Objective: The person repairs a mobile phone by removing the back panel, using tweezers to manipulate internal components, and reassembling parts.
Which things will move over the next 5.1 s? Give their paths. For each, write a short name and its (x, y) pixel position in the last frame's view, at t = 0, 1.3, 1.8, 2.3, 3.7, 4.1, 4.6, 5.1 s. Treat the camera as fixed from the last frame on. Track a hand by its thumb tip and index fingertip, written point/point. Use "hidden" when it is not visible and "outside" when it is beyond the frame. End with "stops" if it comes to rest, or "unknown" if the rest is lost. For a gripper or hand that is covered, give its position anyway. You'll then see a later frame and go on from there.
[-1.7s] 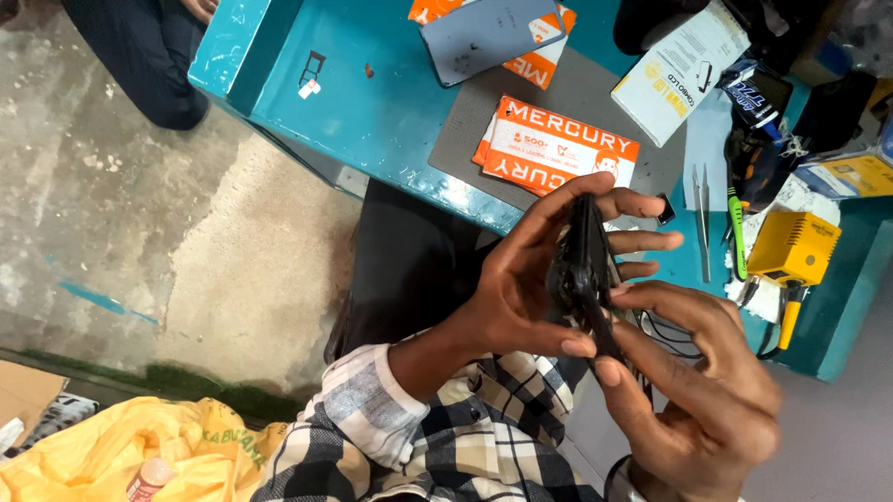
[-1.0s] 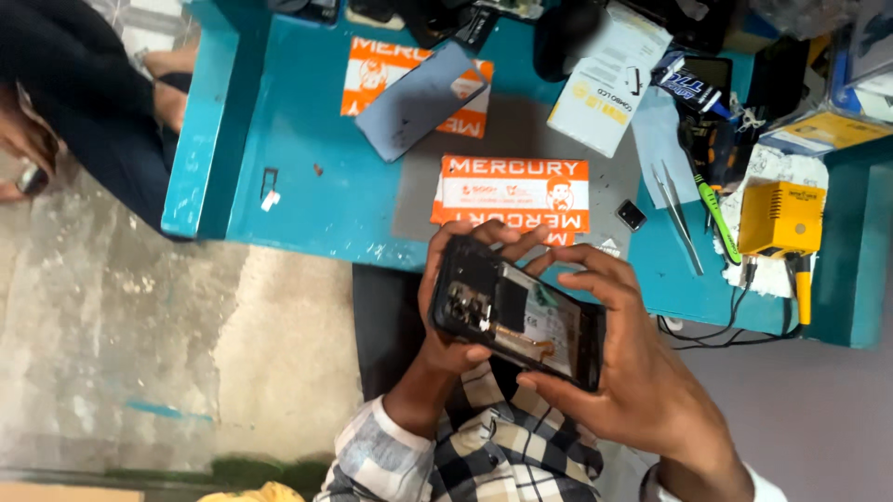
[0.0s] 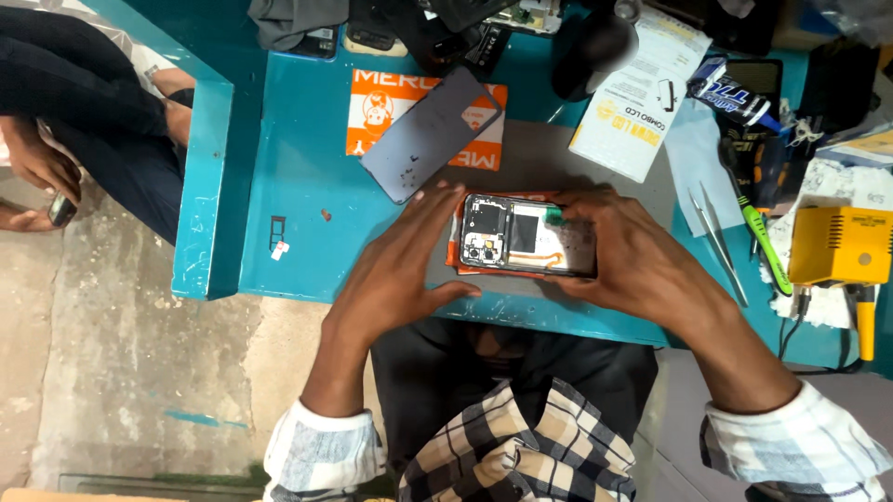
left hand: (475, 300)/(456, 190) (473, 267)/(474, 184) (460, 259)/(479, 190) (473, 252)/(482, 194) (470, 249)/(484, 193) (473, 254)/(482, 195) (477, 255)/(487, 194) (484, 251)/(486, 191)
right hand: (556, 285)/(580, 209) (548, 279)/(553, 224) (544, 279)/(538, 234) (535, 291)/(529, 257) (529, 287)/(524, 255) (531, 285)/(522, 255) (527, 282)/(518, 258) (520, 286)/(510, 259)

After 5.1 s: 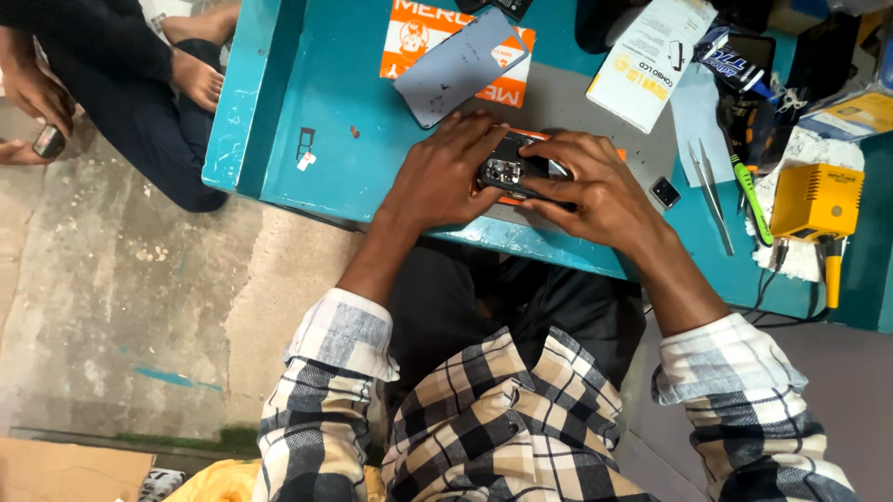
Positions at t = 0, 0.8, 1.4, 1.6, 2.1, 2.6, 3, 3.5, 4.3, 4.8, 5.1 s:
black smartphone without back panel: (536, 169) (534, 173) (532, 174) (529, 175) (520, 172) (525, 171) (522, 171) (519, 177) stops
left hand: (496, 187)/(502, 126) (496, 205)/(494, 133) (492, 202)/(497, 129) (488, 201)/(492, 132) (489, 194)/(484, 135) (499, 203)/(486, 130) (494, 198)/(486, 132) (492, 208)/(486, 140) (492, 214)/(486, 138) (483, 214)/(485, 141) (483, 214)/(486, 143)
right hand: (529, 215)/(522, 186) (536, 220)/(525, 191) (536, 222)/(522, 194) (531, 221)/(520, 192) (523, 219)/(511, 192) (523, 221)/(513, 189) (522, 226)/(515, 191) (524, 235)/(519, 195) (522, 231)/(513, 198) (517, 228)/(514, 198) (518, 222)/(511, 198)

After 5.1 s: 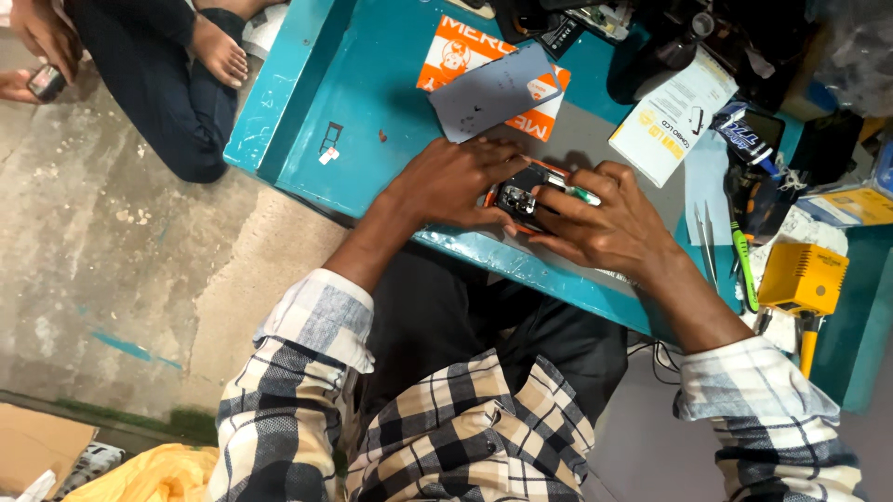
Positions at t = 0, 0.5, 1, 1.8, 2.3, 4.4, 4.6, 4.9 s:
black smartphone without back panel: (548, 202) (561, 201) (564, 202) (571, 206) stops
left hand: (507, 227)/(522, 160) (515, 218)/(528, 156) (514, 225)/(531, 153) (518, 222)/(539, 159) (513, 212)/(544, 157) (513, 224)/(527, 153) stops
right hand: (540, 241)/(539, 217) (543, 247)/(539, 213) (549, 249)/(541, 215) (554, 255)/(539, 209) (548, 249)/(537, 203) unknown

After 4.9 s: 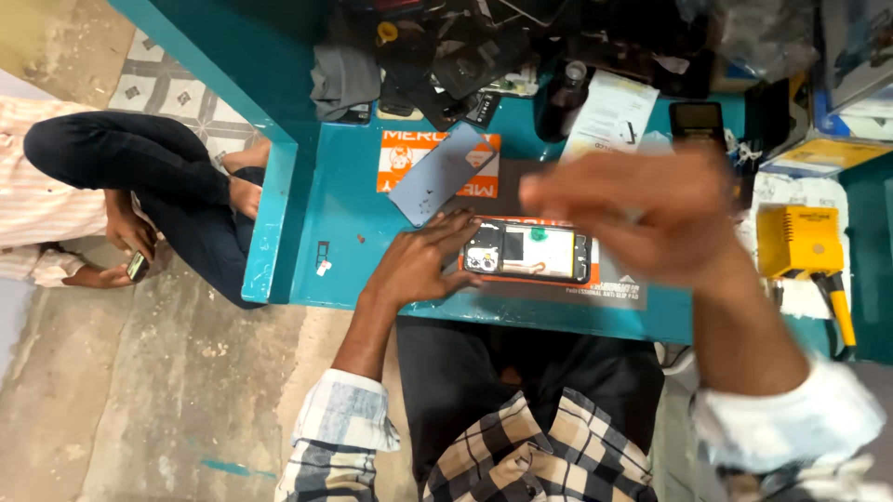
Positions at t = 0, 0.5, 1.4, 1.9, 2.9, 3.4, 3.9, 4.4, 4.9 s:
left hand: (480, 286)/(475, 220) (475, 278)/(479, 222) (476, 288)/(480, 219) (487, 289)/(478, 244) (487, 266)/(499, 239) (484, 287)/(492, 233) (488, 285)/(491, 234) (473, 282)/(485, 255) (474, 285)/(481, 250)
right hand: (552, 226)/(538, 192) (559, 299)/(559, 214) (567, 286)/(559, 211) (568, 288)/(556, 212) (565, 290)/(552, 227) (574, 294)/(561, 221) (571, 291)/(560, 230) (590, 278)/(576, 248) (586, 280)/(574, 232)

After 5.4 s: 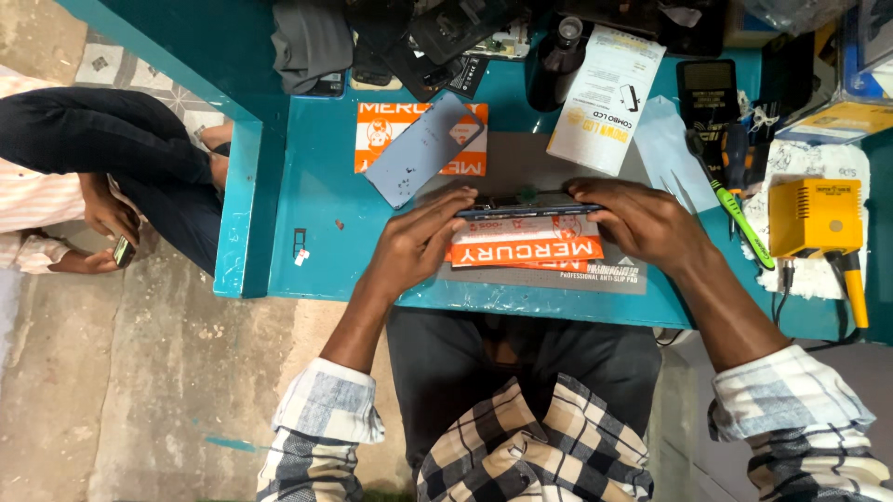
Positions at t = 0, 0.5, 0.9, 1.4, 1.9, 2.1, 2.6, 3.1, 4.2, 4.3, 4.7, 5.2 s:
black smartphone without back panel: (527, 211) (526, 197) (528, 190) (537, 336) (521, 425) (514, 435) (532, 464) (532, 474) (544, 422) (544, 424) (527, 452) (530, 437)
left hand: (462, 222)/(468, 199) (443, 201)/(462, 185) (452, 195)/(465, 180) (451, 313)/(469, 312) (484, 428)/(491, 417) (486, 436)/(497, 428) (496, 498)/(498, 474) outside/(500, 479) (493, 486)/(496, 438) (495, 478)/(499, 433) (501, 464)/(500, 437) (504, 440)/(506, 425)
right hand: (588, 216)/(584, 193) (587, 205)/(584, 183) (590, 192)/(583, 174) (625, 316)/(607, 316) (570, 429)/(562, 390) (538, 448)/(532, 423) outside/(549, 453) outside/(552, 468) (570, 476)/(562, 416) (569, 475)/(558, 421) (561, 479)/(552, 450) (560, 460)/(558, 438)

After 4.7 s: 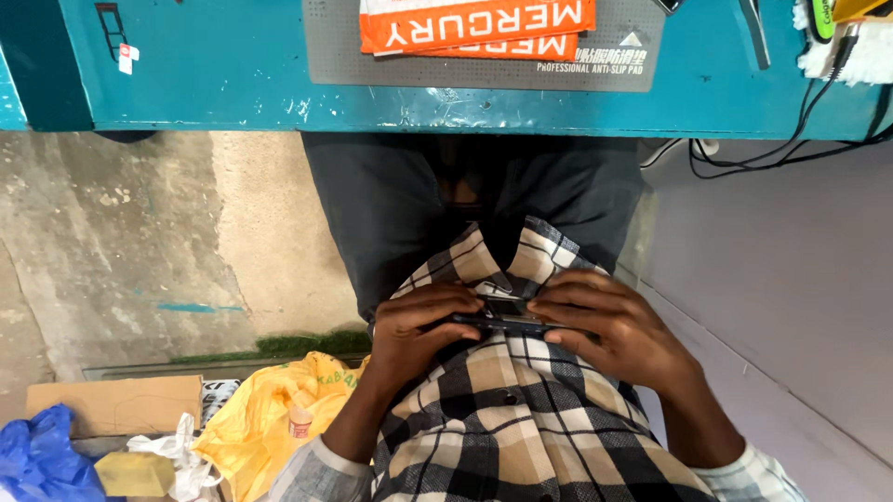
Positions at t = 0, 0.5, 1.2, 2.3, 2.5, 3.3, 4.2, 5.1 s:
black smartphone without back panel: (508, 318) (512, 305) (509, 303) (517, 289) (543, 287) (596, 294) (596, 274) (555, 321)
left hand: (478, 336)/(476, 307) (481, 312)/(483, 294) (472, 308)/(482, 294) (473, 277)/(486, 261) (514, 278)/(526, 261) (551, 297)/(579, 276) (561, 263)/(570, 249) (519, 338)/(526, 304)
right hand: (546, 340)/(536, 310) (546, 324)/(545, 302) (549, 321)/(544, 300) (571, 291)/(570, 284) (584, 298)/(578, 281) (619, 291)/(623, 276) (673, 256)/(660, 248) (582, 324)/(574, 303)

